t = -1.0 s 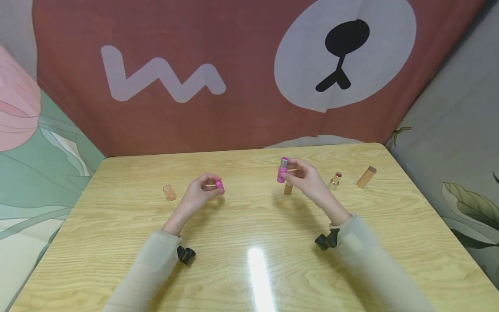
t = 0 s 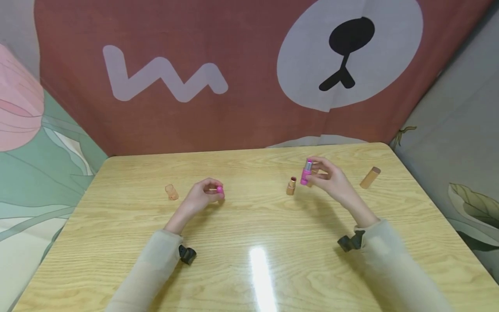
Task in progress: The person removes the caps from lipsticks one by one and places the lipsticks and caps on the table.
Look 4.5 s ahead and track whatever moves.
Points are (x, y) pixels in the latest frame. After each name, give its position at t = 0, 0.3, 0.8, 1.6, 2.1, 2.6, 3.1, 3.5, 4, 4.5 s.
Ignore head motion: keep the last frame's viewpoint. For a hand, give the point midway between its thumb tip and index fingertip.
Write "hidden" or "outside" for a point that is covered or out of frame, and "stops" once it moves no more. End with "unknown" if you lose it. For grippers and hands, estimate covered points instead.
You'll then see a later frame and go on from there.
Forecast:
pink lipstick: (306, 172) (316, 174) (323, 177) (326, 183) (326, 186) (326, 190) stops
right hand: (310, 168) (318, 169) (327, 172) (328, 180) (328, 185) (328, 189) stops

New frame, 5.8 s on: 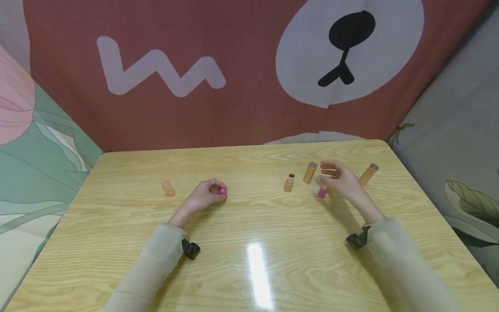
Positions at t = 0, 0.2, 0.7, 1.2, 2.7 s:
rose-gold lipstick: (308, 177) (308, 177) (308, 177) (309, 172) (265, 184)
rose-gold lipstick cap: (312, 167) (312, 167) (312, 168) (315, 162) (271, 171)
left hand: (228, 193) (229, 193) (229, 192) (224, 180) (259, 184)
right hand: (323, 169) (319, 167) (314, 167) (319, 159) (275, 167)

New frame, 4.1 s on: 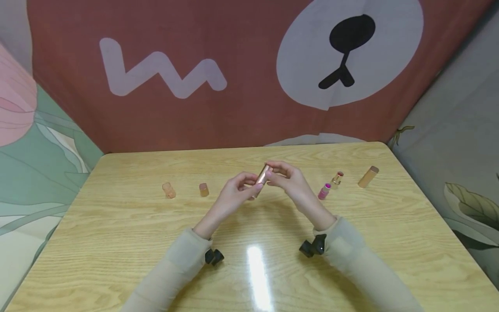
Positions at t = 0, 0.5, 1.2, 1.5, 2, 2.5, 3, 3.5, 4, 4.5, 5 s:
rose-gold lipstick: (258, 186) (257, 187) (257, 188) (254, 186) (238, 182) (213, 185) (197, 184) (184, 185) (177, 190) (176, 195) (178, 200)
rose-gold lipstick cap: (265, 172) (265, 173) (268, 172) (278, 164) (287, 163) (307, 163) (325, 167) (336, 173) (339, 181) (343, 186) (342, 191)
left hand: (263, 182) (262, 184) (262, 186) (257, 186) (241, 183) (217, 186) (200, 185) (187, 185) (180, 189) (179, 193) (180, 196)
right hand: (268, 168) (269, 170) (272, 168) (282, 161) (292, 160) (310, 158) (327, 164) (338, 170) (344, 178) (344, 186) (345, 189)

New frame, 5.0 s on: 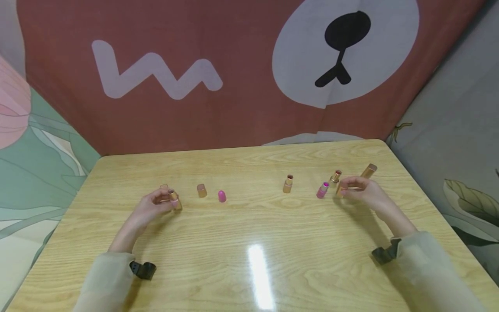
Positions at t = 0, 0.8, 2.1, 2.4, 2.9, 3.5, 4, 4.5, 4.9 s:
right hand: (343, 188) (343, 190) (343, 191) (343, 191) (350, 186) (374, 168) (380, 163) (372, 169) (373, 169)

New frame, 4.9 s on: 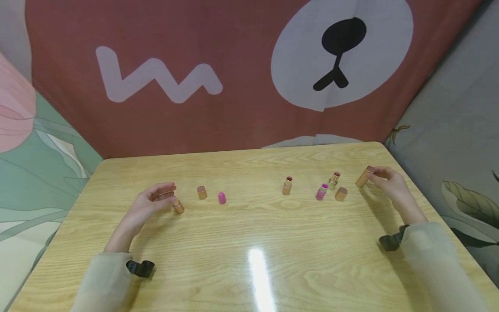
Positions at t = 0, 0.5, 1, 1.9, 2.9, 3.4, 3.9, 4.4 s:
rose-gold lipstick: (362, 180) (361, 180) (356, 168) (315, 166) (267, 189) (259, 192) stops
rose-gold lipstick cap: (368, 172) (367, 171) (367, 159) (328, 156) (277, 176) (266, 180) stops
left hand: (176, 190) (171, 177) (187, 174) (241, 188) (261, 197) (262, 192) stops
right hand: (371, 171) (369, 170) (373, 158) (334, 154) (282, 175) (271, 178) (265, 177) (264, 177)

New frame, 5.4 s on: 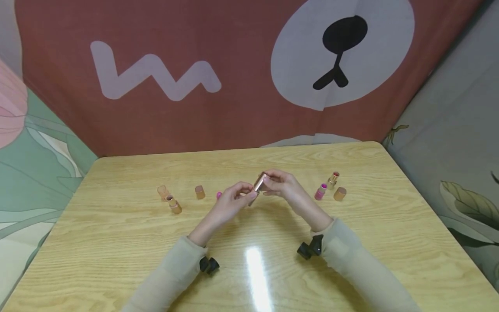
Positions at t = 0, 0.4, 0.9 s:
rose-gold lipstick: (253, 196) (249, 191) (237, 186)
rose-gold lipstick cap: (262, 179) (271, 171) (280, 170)
left hand: (258, 192) (251, 193) (240, 184)
right hand: (264, 178) (272, 169) (283, 166)

